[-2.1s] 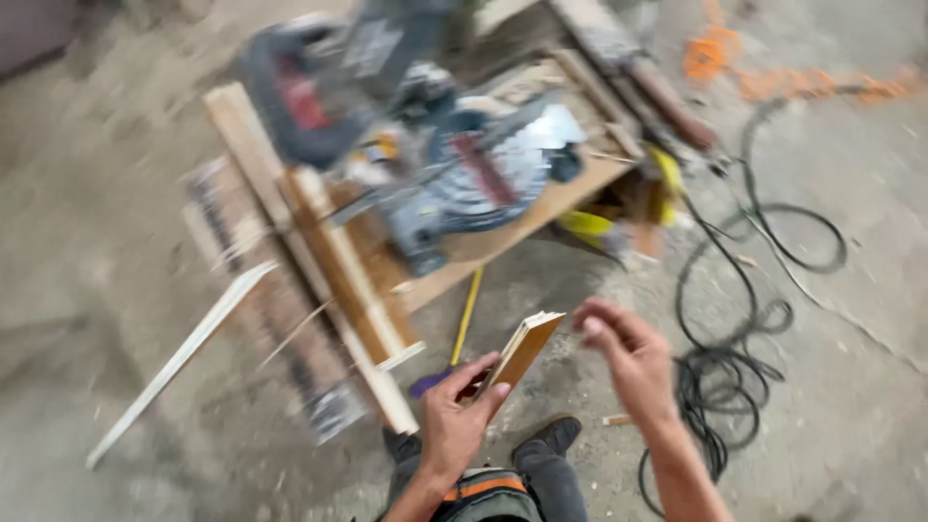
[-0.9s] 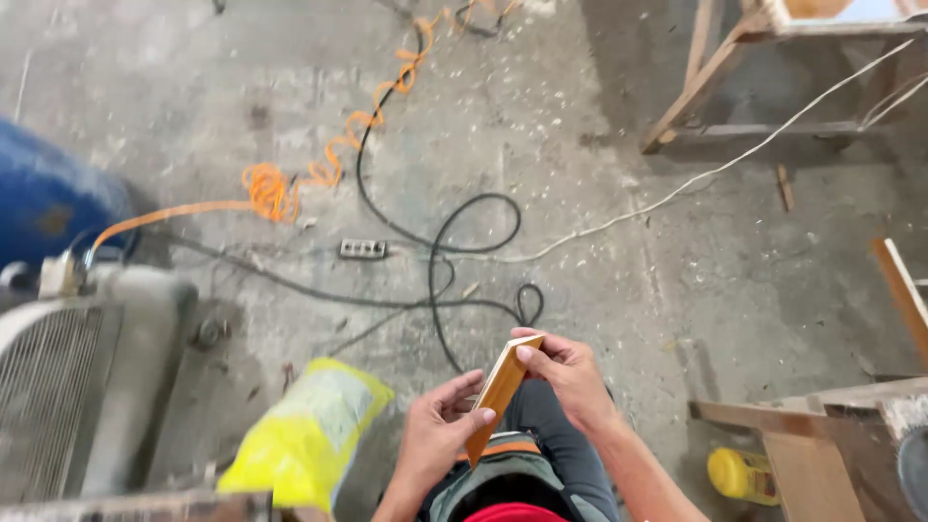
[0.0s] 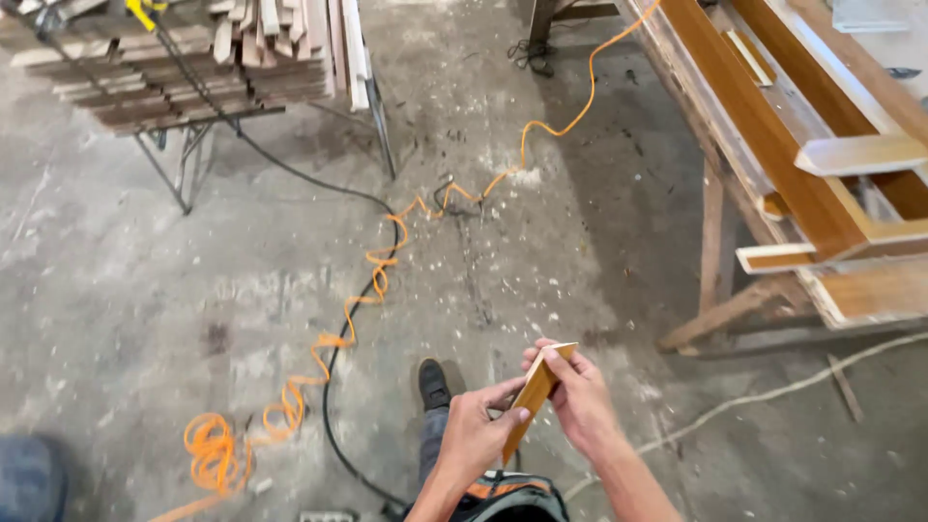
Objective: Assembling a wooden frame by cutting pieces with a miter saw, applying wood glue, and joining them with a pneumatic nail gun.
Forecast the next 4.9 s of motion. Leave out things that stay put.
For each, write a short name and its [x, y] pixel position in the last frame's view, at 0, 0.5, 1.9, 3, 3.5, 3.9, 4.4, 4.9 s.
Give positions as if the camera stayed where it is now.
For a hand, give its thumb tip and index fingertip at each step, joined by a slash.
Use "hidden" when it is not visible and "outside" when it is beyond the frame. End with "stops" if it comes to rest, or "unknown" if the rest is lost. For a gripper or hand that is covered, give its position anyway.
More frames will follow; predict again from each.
short mitered wood trim piece: [534, 394] [499, 133] outside outside outside stops
left hand: [525, 408]/[525, 372] [484, 120]/[489, 106] outside outside outside outside stops
right hand: [552, 351]/[539, 341] [538, 134]/[535, 135] outside outside outside outside outside outside

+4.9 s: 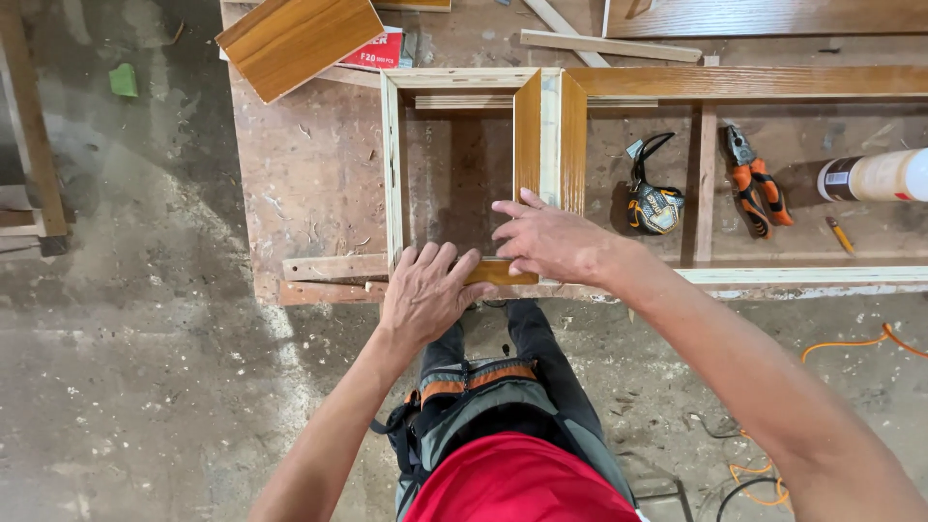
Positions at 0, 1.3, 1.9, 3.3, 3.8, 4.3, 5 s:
short mitered wood trim piece: [483, 271] [483, 271] [480, 273] [482, 272] [463, 271] stops
left hand: [491, 288]/[470, 255] [493, 286]/[475, 254] [501, 290]/[473, 249] [496, 286]/[469, 261] [510, 284]/[481, 253] [509, 283]/[506, 252] [487, 284]/[525, 262]
right hand: [521, 276]/[514, 261] [526, 273]/[551, 278] [522, 276]/[548, 278] [526, 275]/[551, 277] [529, 306]/[524, 267] [548, 313]/[525, 276] [548, 328]/[531, 277]

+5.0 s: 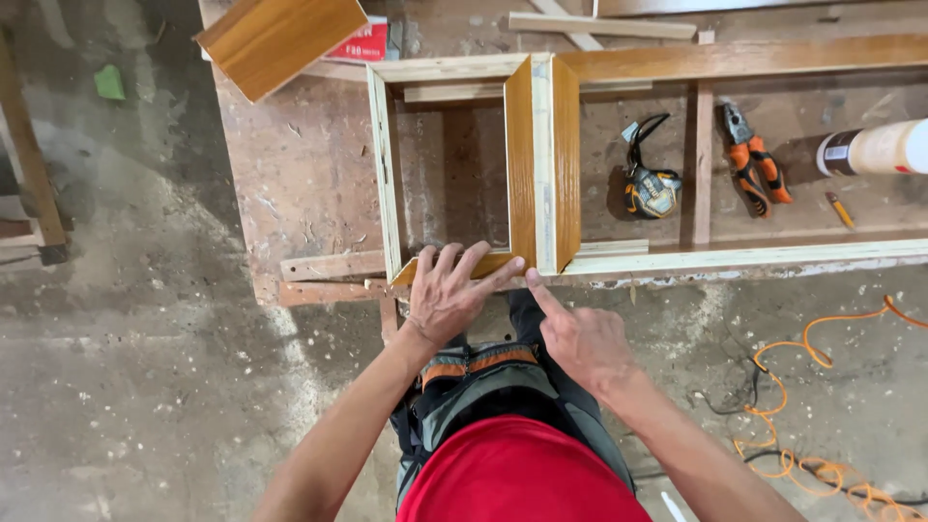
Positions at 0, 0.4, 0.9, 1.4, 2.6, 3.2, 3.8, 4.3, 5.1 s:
short mitered wood trim piece: [467, 267] [466, 267] [466, 271] [463, 271] [473, 264] [480, 268] [481, 263] [476, 272] [484, 283]
left hand: [485, 279]/[522, 255] [493, 284]/[523, 261] [493, 286]/[519, 261] [482, 282]/[514, 259] [490, 291]/[478, 243] [493, 291]/[461, 264] [489, 288]/[459, 268] [494, 293]/[464, 271] [522, 301]/[502, 262]
right hand: [549, 320]/[530, 270] [545, 319]/[531, 271] [542, 266]/[547, 272] [530, 272]/[542, 282] [531, 270]/[551, 271] [529, 271]/[550, 273] [530, 268]/[550, 271] [520, 280]/[543, 277] [586, 470]/[586, 461]

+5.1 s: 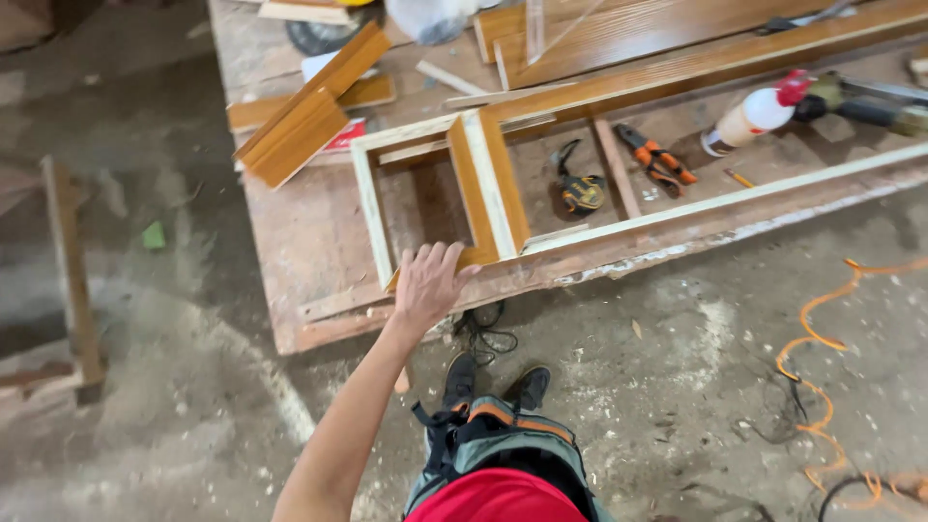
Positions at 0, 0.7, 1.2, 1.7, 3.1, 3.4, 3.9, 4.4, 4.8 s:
short mitered wood trim piece: [450, 265] [447, 260] [443, 254] [433, 260] [417, 258] [421, 282] [432, 327] stops
wood glue bottle with red nozzle: [751, 119] [751, 119] [751, 119] [743, 119] [709, 246] [788, 205] [655, 163] [641, 167] [646, 161]
left hand: [481, 271]/[461, 248] [477, 261]/[458, 243] [476, 255]/[453, 243] [489, 245]/[462, 250] [439, 270]/[428, 242] [440, 304]/[425, 257] [442, 345]/[432, 304] [442, 347]/[434, 313] [444, 351]/[434, 313]
right hand: [624, 500]/[623, 492] [646, 352]/[646, 342] [758, 117]/[713, 122] [747, 109]/[713, 106] [735, 228]/[725, 212] [869, 228]/[843, 144] [627, 223]/[642, 96] [582, 239]/[602, 91] [585, 237]/[609, 102]

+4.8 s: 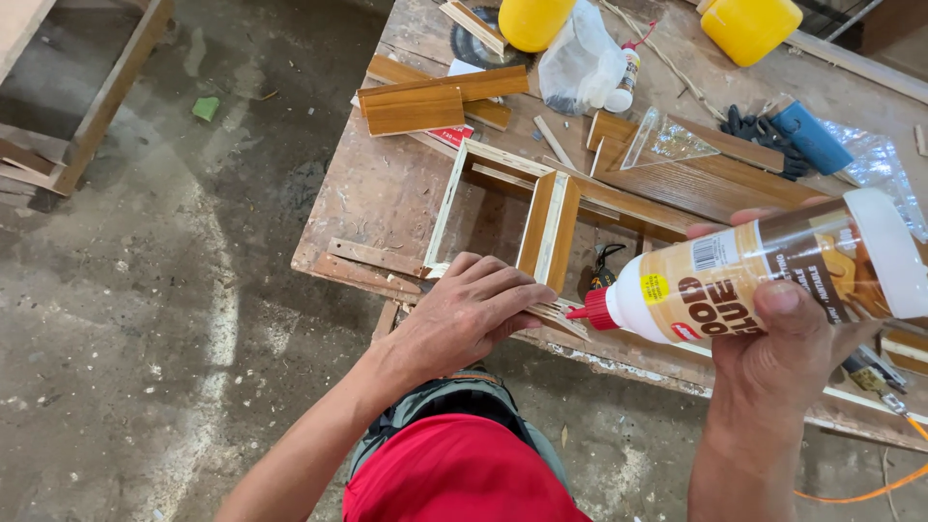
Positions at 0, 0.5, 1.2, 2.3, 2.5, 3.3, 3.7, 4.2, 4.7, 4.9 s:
short mitered wood trim piece: [536, 307] [544, 310] [546, 312] [547, 305] [546, 306] [550, 304] [527, 281] [548, 323] [559, 330] [562, 333]
wood glue bottle with red nozzle: [761, 276] [768, 280] [774, 290] [778, 293] [777, 293] [776, 289] [821, 290] [770, 276] [772, 255] [775, 252]
left hand: [535, 327]/[550, 294] [543, 329]/[559, 296] [548, 333]/[561, 298] [546, 326]/[560, 289] [545, 324]/[557, 289] [551, 324]/[565, 289] [530, 298]/[532, 269] [528, 275]/[564, 266] [539, 278]/[572, 273] [541, 282]/[573, 277]
right hand: [760, 286]/[796, 219] [777, 290]/[819, 222] [781, 291]/[856, 236] [788, 294]/[844, 251] [780, 297]/[844, 253] [778, 295]/[836, 247] [922, 322]/[867, 272] [805, 279]/[855, 241] [801, 252]/[849, 215] [803, 253]/[867, 214]

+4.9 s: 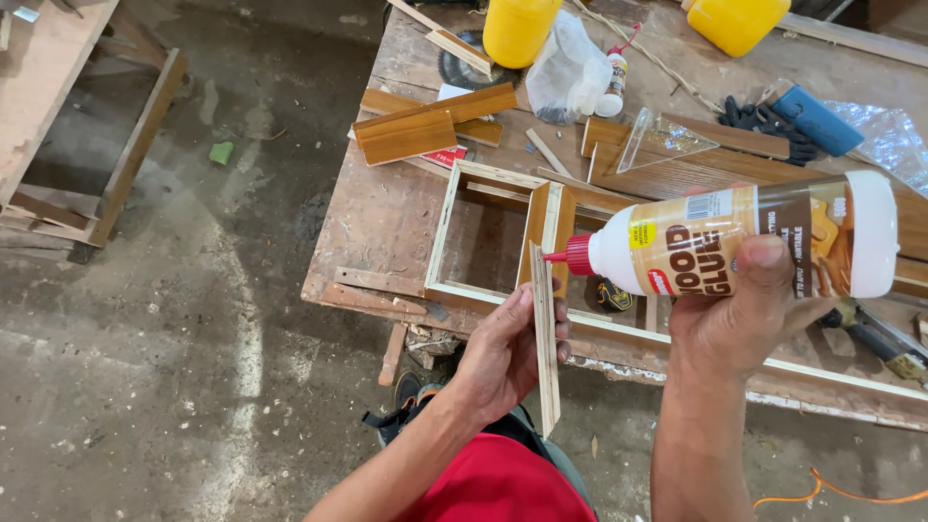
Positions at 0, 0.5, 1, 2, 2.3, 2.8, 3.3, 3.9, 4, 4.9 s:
short mitered wood trim piece: [545, 339] [547, 337] [546, 336] [539, 328] [536, 323] [537, 318] [530, 303] [525, 298] [523, 293] [509, 284]
wood glue bottle with red nozzle: [735, 242] [731, 244] [726, 255] [721, 285] [720, 301] [723, 318] [731, 324] [724, 332] [719, 337] [714, 338]
left hand: [521, 290]/[552, 283] [520, 286]/[556, 279] [520, 287]/[550, 288] [514, 282]/[549, 272] [513, 277]/[549, 264] [516, 269]/[554, 260] [505, 256]/[548, 247] [499, 252]/[541, 239] [498, 251]/[538, 237] [482, 243]/[526, 227]
right hand: [754, 242]/[823, 196] [746, 240]/[814, 198] [751, 258]/[814, 214] [740, 287]/[810, 243] [732, 304]/[799, 252] [730, 324]/[794, 265] [729, 332]/[780, 277] [736, 336]/[778, 274] [722, 341]/[770, 280] [718, 348]/[757, 283]

